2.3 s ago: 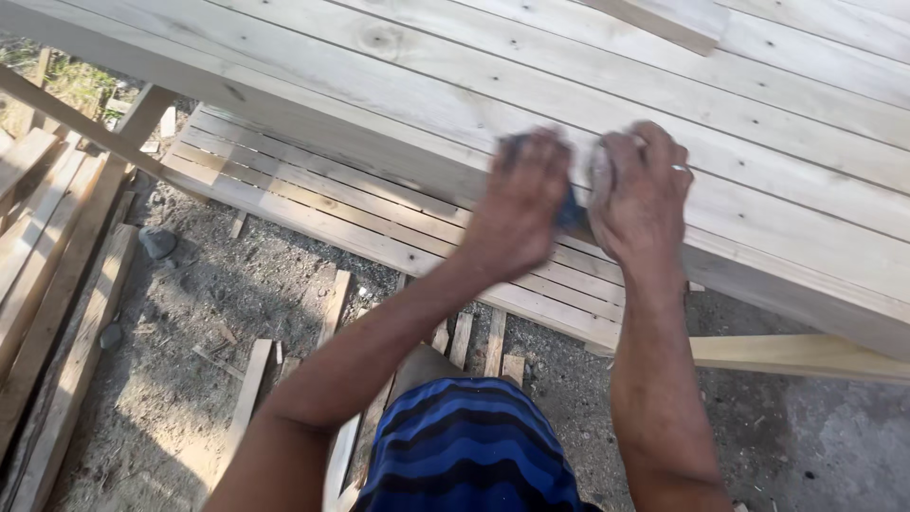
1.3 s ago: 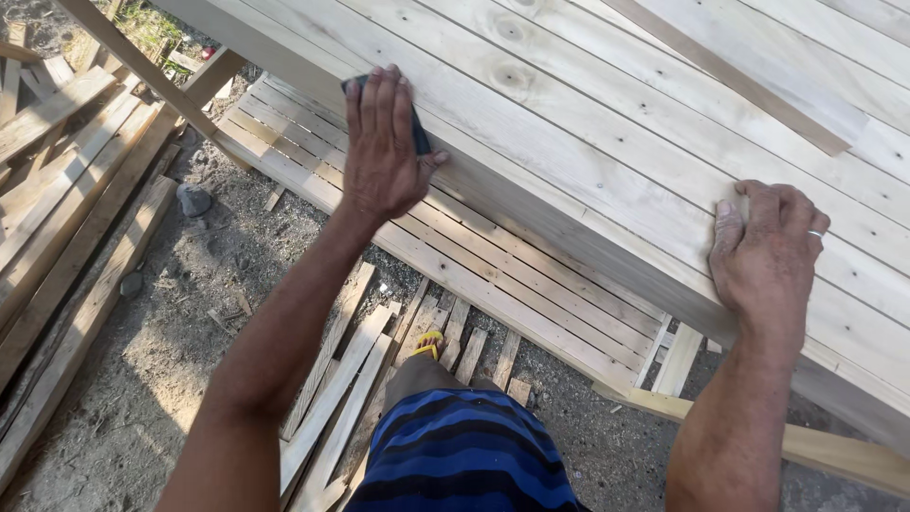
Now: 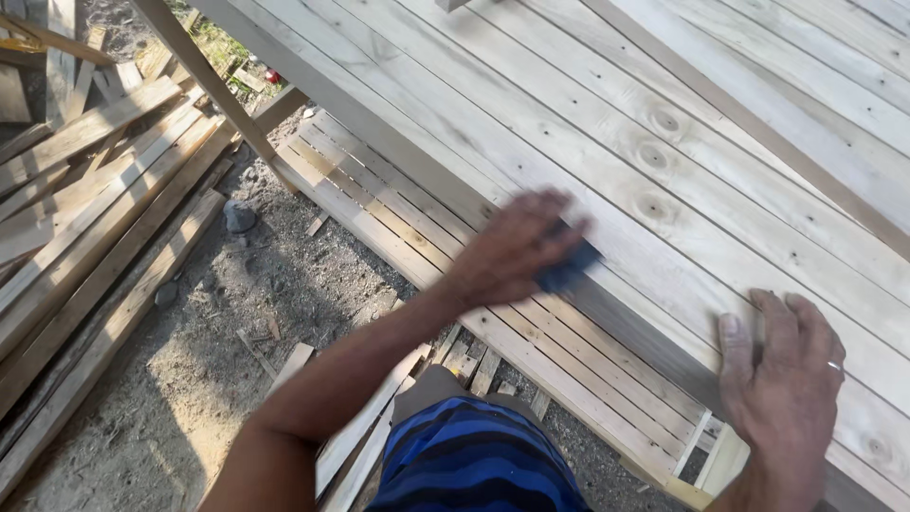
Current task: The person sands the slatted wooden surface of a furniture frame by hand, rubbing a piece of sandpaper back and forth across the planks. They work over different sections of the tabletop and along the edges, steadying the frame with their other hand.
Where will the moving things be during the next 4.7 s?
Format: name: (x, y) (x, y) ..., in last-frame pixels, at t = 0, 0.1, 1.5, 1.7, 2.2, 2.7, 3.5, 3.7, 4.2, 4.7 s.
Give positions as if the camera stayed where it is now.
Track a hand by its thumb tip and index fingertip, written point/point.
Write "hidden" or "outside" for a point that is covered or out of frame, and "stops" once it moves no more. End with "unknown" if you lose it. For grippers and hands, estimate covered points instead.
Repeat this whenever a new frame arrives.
dark sandpaper piece: (564, 262) (494, 195) outside (369, 88) outside outside outside outside (457, 4) outside
long wooden board with crosspieces: (754, 85) (754, 85) (754, 85) (754, 85) (754, 85) (754, 85) outside outside stops
left hand: (566, 285)/(575, 213) (512, 224)/(502, 149) (317, 59)/outside (386, 139)/(382, 38) outside outside outside outside outside outside
right hand: (742, 331)/(771, 315) (729, 325)/(761, 306) (497, 226)/(550, 144) (518, 234)/(574, 162) (526, 248)/(586, 182) (522, 245)/(584, 176) outside outside outside outside

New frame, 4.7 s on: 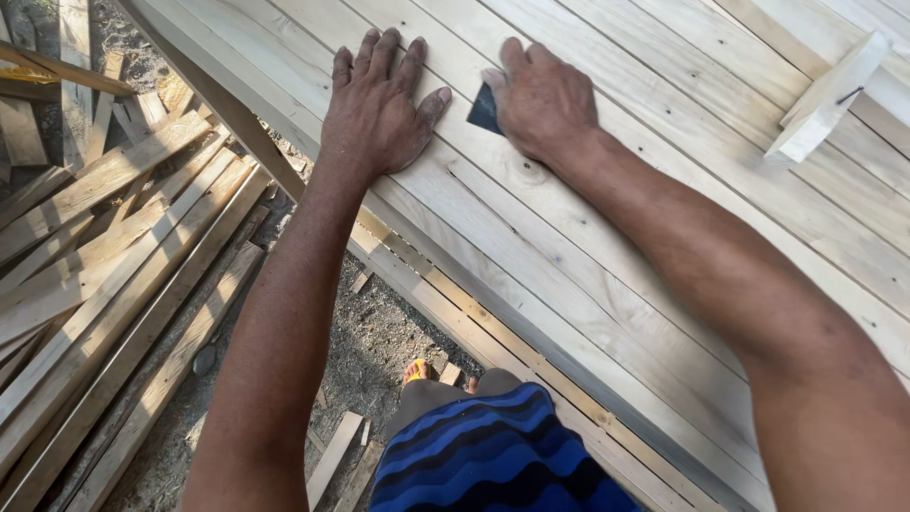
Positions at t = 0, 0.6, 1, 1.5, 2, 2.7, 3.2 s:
dark sandpaper piece: (491, 110) (518, 107) (616, 187) (519, 113) (484, 79) (483, 70) (550, 197)
left hand: (443, 90)/(414, 41) (446, 85)/(421, 39) (450, 90)/(423, 41) (469, 89)/(444, 45) (458, 91)/(420, 36) (442, 77)/(425, 34) (432, 70)/(420, 31)
right hand: (491, 73)/(517, 61) (517, 54)/(542, 61) (606, 146)/(630, 149) (513, 70)/(538, 64) (470, 31)/(499, 25) (468, 22)/(493, 22) (535, 155)/(558, 155)

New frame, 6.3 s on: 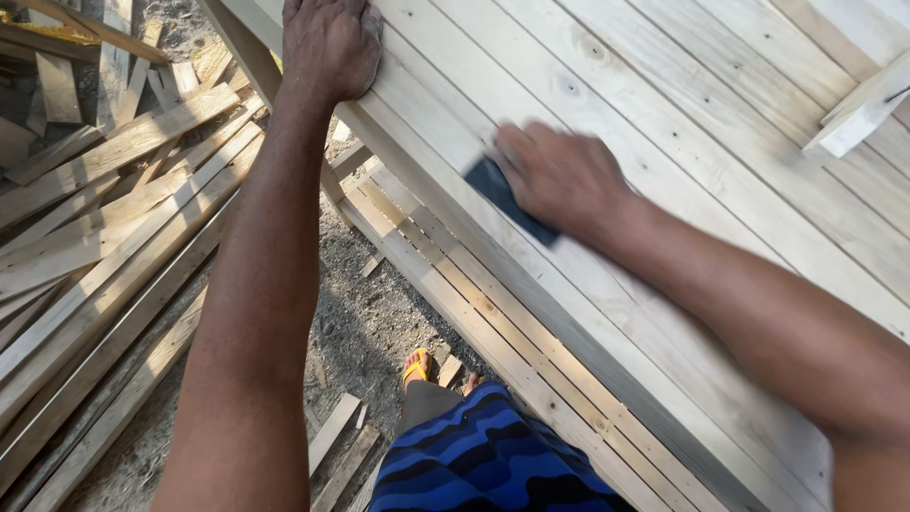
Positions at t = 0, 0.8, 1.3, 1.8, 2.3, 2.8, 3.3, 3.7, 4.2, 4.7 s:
dark sandpaper piece: (505, 198) (645, 123) (527, 31) (587, 68) (517, 16) outside outside outside outside outside
left hand: (374, 14)/outside (476, 29)/outside (480, 28)/outside (458, 7)/outside (447, 10)/outside outside outside outside outside outside
right hand: (500, 156)/(512, 147) (626, 78)/(650, 81) outside (571, 21)/(603, 24) outside outside outside outside outside outside

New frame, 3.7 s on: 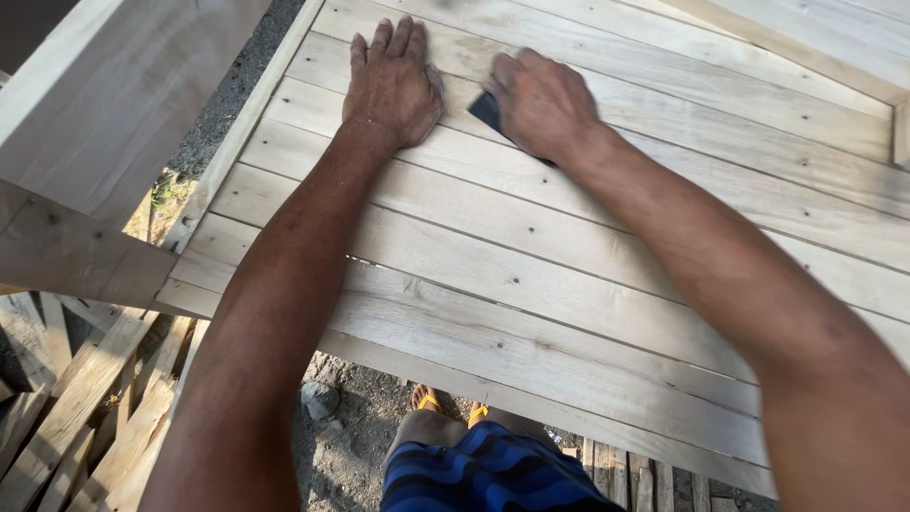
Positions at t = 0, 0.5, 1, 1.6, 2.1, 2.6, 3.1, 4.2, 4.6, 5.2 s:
dark sandpaper piece: (492, 114) (417, 75) (447, 118) (532, 148) (569, 178) (474, 111) (441, 74) (599, 178) (475, 112) (421, 76)
left hand: (436, 73)/(414, 21) (410, 121)/(368, 73) (409, 123)/(365, 79) (403, 120)/(364, 77) (409, 119)/(349, 82) (407, 121)/(350, 83) (414, 120)/(355, 82) (429, 123)/(379, 81) stops
right hand: (494, 85)/(511, 84) (426, 54)/(435, 47) (444, 87)/(461, 82) (517, 114)/(531, 111) (545, 143)/(565, 140) (479, 89)/(495, 83) (449, 48)/(467, 46) (577, 143)/(592, 140) (472, 87)/(490, 82) (416, 51)/(436, 43)

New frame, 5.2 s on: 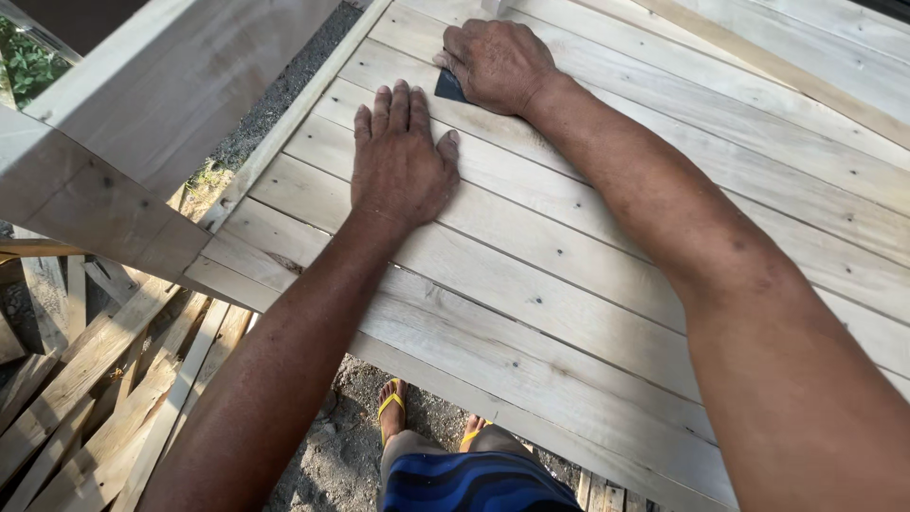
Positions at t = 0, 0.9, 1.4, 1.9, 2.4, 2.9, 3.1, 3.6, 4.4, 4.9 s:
dark sandpaper piece: (452, 87) (617, 157) (577, 72) (577, 73) (571, 66) (580, 65) (607, 151) (619, 154) (602, 71) (608, 76)
left hand: (454, 133)/(412, 91) (457, 138)/(414, 93) (461, 142)/(415, 93) (574, 188)/(554, 122) (577, 191)/(554, 127) (580, 191)/(556, 128) (582, 192)/(559, 131) (582, 192)/(562, 129) stops
right hand: (451, 62)/(470, 57) (606, 124)/(628, 126) (587, 42)/(600, 55) (593, 44)/(607, 51) (592, 40)/(608, 51) (602, 34)/(620, 51) (622, 109)/(638, 125) (638, 116)/(657, 122) (624, 33)/(642, 52) (634, 76)/(652, 73)

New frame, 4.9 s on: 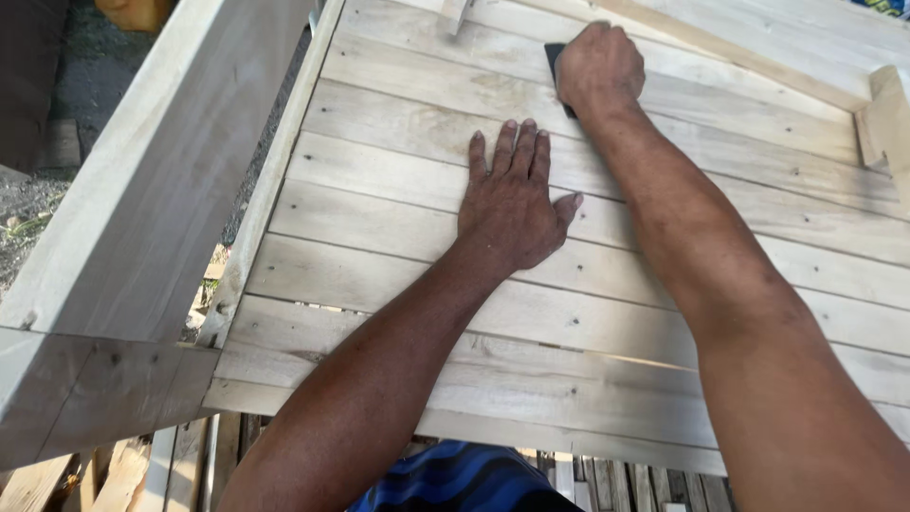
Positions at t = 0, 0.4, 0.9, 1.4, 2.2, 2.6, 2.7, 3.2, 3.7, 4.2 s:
dark sandpaper piece: (557, 68) (570, 98) (565, 90) (559, 81) (571, 153) (585, 167) (573, 121) (554, 105) (573, 88) (565, 79)
left hand: (577, 194)/(541, 134) (562, 208)/(530, 140) (551, 213)/(525, 145) (553, 215)/(526, 146) (551, 216)/(523, 149) (552, 218)/(525, 152) (554, 216)/(527, 149) stops
right hand: (584, 66)/(598, 59) (601, 84)/(611, 84) (597, 83)/(607, 75) (595, 75)/(604, 72) (602, 130)/(611, 123) (608, 125)/(620, 123) (603, 102)/(612, 104) (585, 91)/(590, 94) (605, 79)/(615, 78) (602, 81)/(617, 62)

